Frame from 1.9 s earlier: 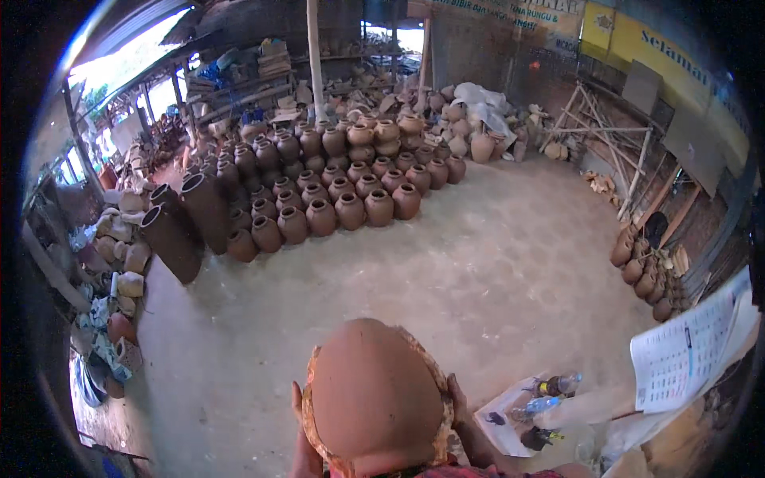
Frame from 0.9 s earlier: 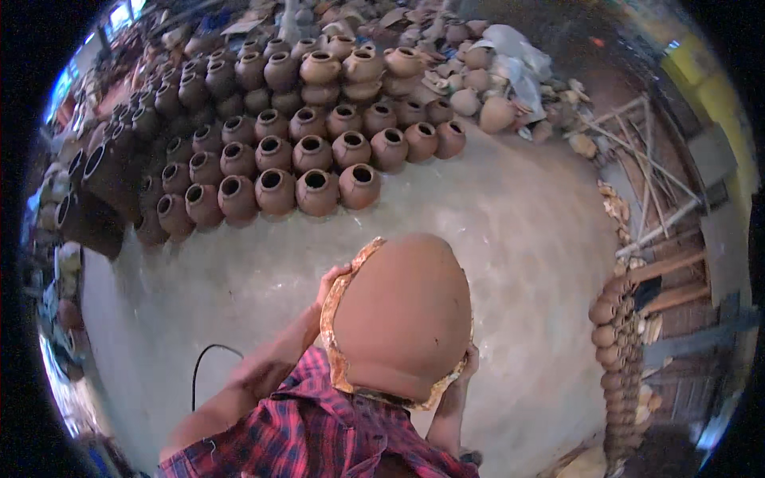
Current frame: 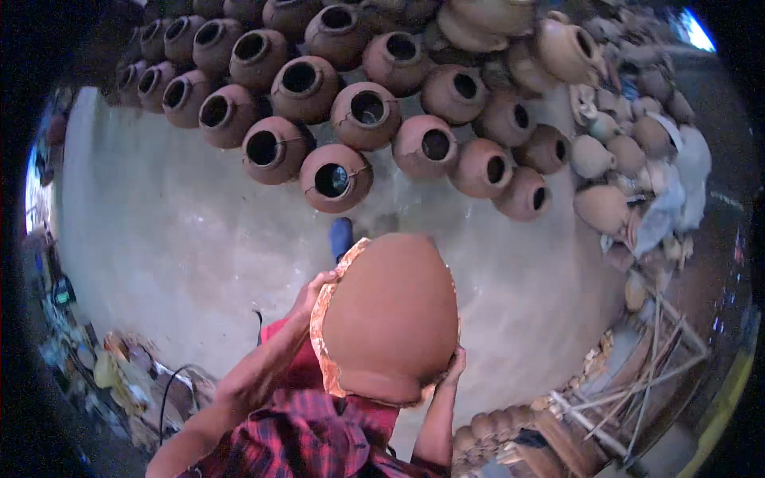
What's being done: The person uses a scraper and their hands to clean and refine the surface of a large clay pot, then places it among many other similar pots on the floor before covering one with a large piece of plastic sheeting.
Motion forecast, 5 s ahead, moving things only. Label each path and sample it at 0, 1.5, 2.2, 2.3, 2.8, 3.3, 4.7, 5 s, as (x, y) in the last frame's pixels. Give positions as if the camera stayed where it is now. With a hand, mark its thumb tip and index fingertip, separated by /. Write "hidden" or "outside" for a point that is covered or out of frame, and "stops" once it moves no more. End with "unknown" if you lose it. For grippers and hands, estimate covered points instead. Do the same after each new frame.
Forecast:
round clay pot in a half mold: (388, 317) (328, 228) (329, 233) (329, 234) (332, 244) (329, 248) (279, 213) (279, 213)
left hand: (327, 274)/(339, 273) (283, 244)/(290, 238) (284, 247)/(293, 242) (289, 249)/(298, 244) (280, 252)/(289, 247) (279, 257)/(288, 252) (181, 458)/(184, 453) (180, 446)/(184, 441)
right hand: (458, 345)/(447, 332) (379, 215)/(371, 224) (379, 217)/(370, 230) (379, 217)/(372, 231) (382, 222)/(373, 233) (383, 226)/(376, 238) (220, 424)/(234, 421) (137, 360)/(134, 345)

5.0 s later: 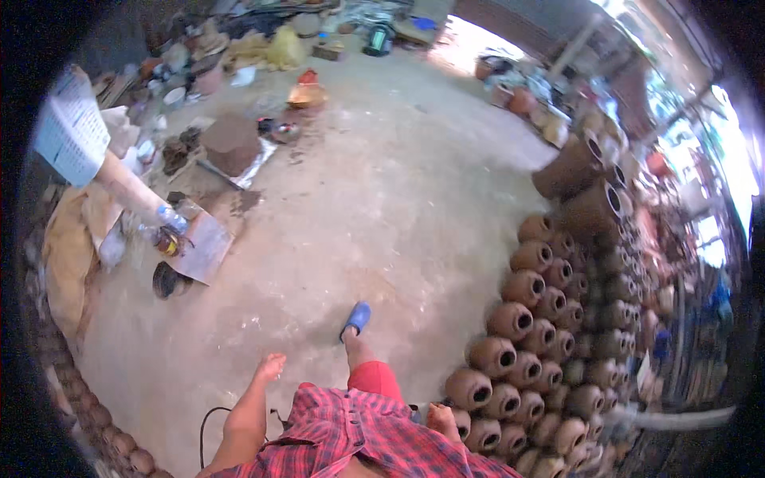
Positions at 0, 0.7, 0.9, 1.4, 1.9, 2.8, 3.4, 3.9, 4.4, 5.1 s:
tall two-handled clay vase: (568, 167) (568, 167) (568, 167) (568, 167) (568, 167) (568, 167) (557, 155) (561, 160) stops
left hand: (294, 363)/(292, 360) (254, 179)/(255, 194) (270, 113)/(267, 121) (346, 87)/(339, 94) (403, 76)/(397, 81) (536, 110)/(533, 111) (563, 148)/(562, 150) stops
right hand: (429, 412)/(434, 407) (380, 166)/(384, 172) (377, 185)/(376, 198) (414, 155)/(408, 165) (460, 132)/(455, 138) (531, 155)/(525, 157) (570, 169)/(563, 173) (570, 168)/(563, 171) (564, 164)/(563, 169) (571, 170)/(568, 178)

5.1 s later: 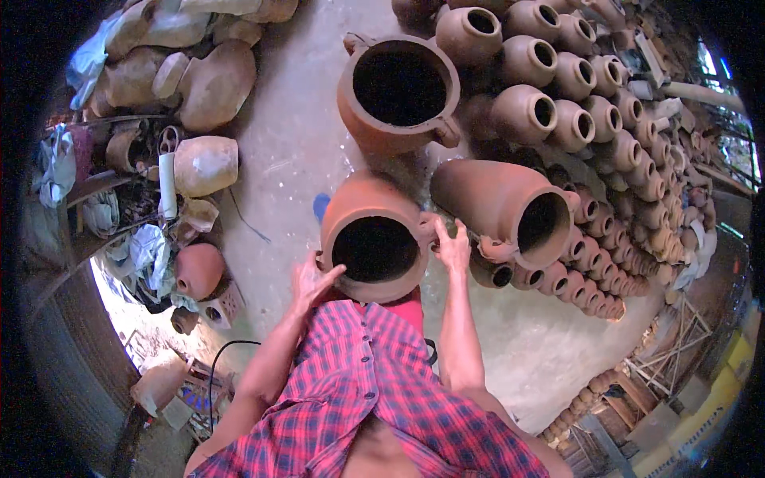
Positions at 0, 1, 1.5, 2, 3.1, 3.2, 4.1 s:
tall two-handled clay vase: (373, 237) (373, 233) (370, 233) (368, 232) (377, 236) (381, 239) (423, 261)
left hand: (341, 266)/(319, 249) (334, 266)/(324, 238) (331, 266)/(320, 240) (329, 264)/(322, 251) (307, 202)/(312, 206) (320, 189)/(325, 195) (343, 203)/(340, 210)
right hand: (429, 227)/(452, 228) (416, 243)/(426, 214) (411, 246)/(421, 215) (409, 244)/(419, 212) (414, 242)/(438, 221) (418, 247)/(442, 223) unknown

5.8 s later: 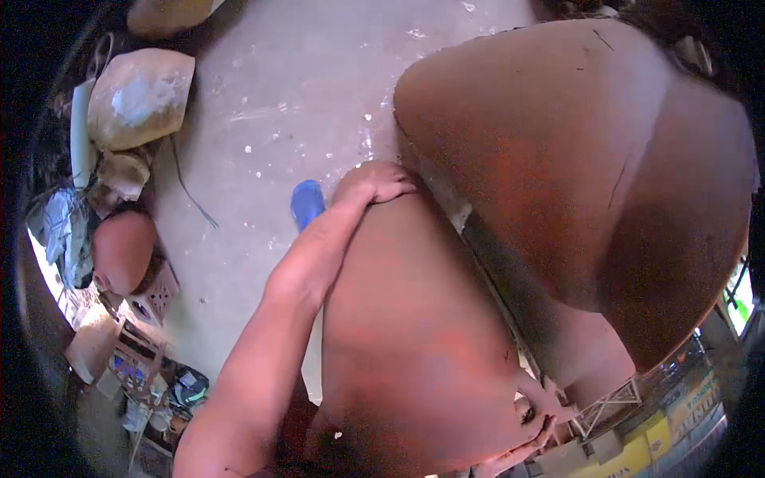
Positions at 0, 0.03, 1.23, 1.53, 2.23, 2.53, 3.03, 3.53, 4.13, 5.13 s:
tall two-handled clay vase: (412, 329) (412, 327) (369, 323) (373, 328) (368, 303) (367, 297) (366, 303) (361, 292) (362, 282) (425, 367)
tall two-handled clay vase: (562, 335) (562, 335) (562, 335) (562, 335) (587, 334) (589, 332) (588, 335) (591, 341) (594, 345) (591, 357)
left hand: (413, 192)/(407, 182) (409, 189)/(403, 180) (365, 286)/(369, 251) (368, 444)/(372, 393) (388, 450)/(381, 405) (381, 444)/(372, 397) (393, 455)/(383, 407) (373, 439)/(357, 390) (343, 436)/(313, 405) outside
right hand: (498, 432)/(553, 423) (496, 432)/(553, 421) (540, 439)/(564, 418) (581, 424)/(593, 417) (589, 389)/(589, 383) (592, 380)/(588, 377) (595, 380)/(589, 373) (603, 378)/(599, 370) (612, 378)/(604, 370) (512, 420)/(516, 410)

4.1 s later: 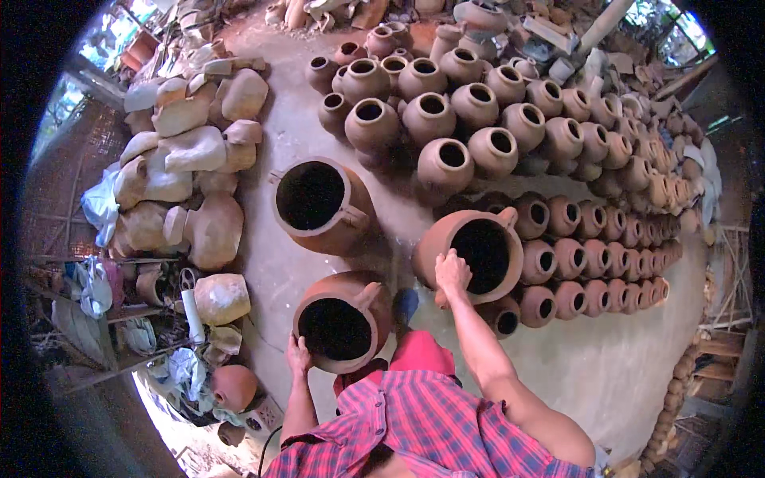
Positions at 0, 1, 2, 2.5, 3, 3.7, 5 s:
tall two-handled clay vase: (467, 256) (475, 263) (471, 254) (464, 251) (459, 251) (445, 245) (434, 246)
left hand: (301, 336)/(294, 330) (341, 329)/(314, 312) (446, 251)/(441, 229) (444, 254)/(443, 230) (436, 264)/(432, 237) (432, 261)/(423, 235) (420, 253)/(419, 224)
right hand: (439, 254)/(448, 257) (491, 356)/(500, 349) (502, 260)/(514, 254) (508, 261)/(517, 254) (502, 258)/(505, 250) (491, 250)/(500, 238) (485, 260)/(496, 252)

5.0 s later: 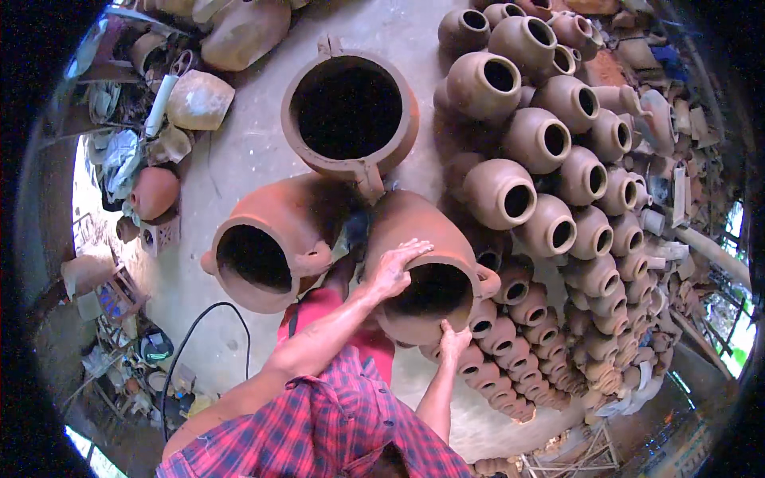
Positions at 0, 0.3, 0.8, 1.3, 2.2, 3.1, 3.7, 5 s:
tall two-handled clay vase: (421, 265) (414, 267) (412, 265) (412, 270) (415, 271) (405, 264) (401, 252) (423, 287)
left hand: (402, 272)/(430, 248) (397, 278)/(426, 253) (385, 273)/(409, 245) (390, 267)/(406, 237) (405, 264)/(416, 240) (383, 267)/(395, 239) (373, 272)/(381, 237) (397, 326)/(399, 322)
right hand: (444, 319)/(459, 318) (443, 328)/(457, 323) (445, 318)/(455, 312) (446, 310)/(460, 301) (459, 304)/(465, 298) (453, 302)/(460, 292) (451, 295)/(459, 285) (376, 406)/(377, 403)

